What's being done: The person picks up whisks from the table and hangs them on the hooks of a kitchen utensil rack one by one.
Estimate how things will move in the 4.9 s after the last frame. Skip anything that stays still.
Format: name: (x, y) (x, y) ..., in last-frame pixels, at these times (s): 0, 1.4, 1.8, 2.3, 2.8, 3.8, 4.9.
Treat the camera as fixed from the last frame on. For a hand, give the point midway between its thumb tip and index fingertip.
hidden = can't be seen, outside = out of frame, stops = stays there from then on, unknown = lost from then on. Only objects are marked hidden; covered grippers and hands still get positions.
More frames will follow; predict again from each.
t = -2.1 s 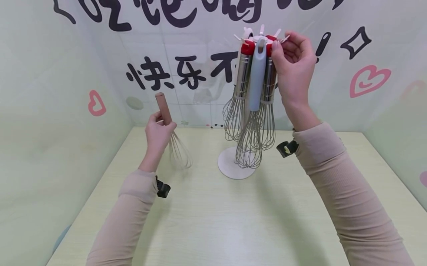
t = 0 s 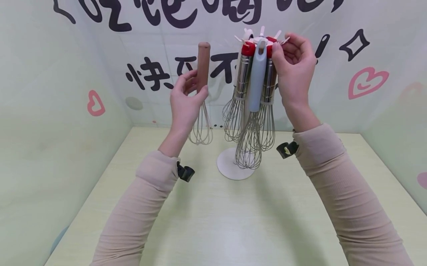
wooden-handled whisk: (202, 90) (220, 79) (220, 80) (222, 80) (221, 80) (226, 80) (230, 80)
left hand: (197, 79) (217, 66) (218, 66) (219, 67) (219, 66) (224, 68) (226, 73)

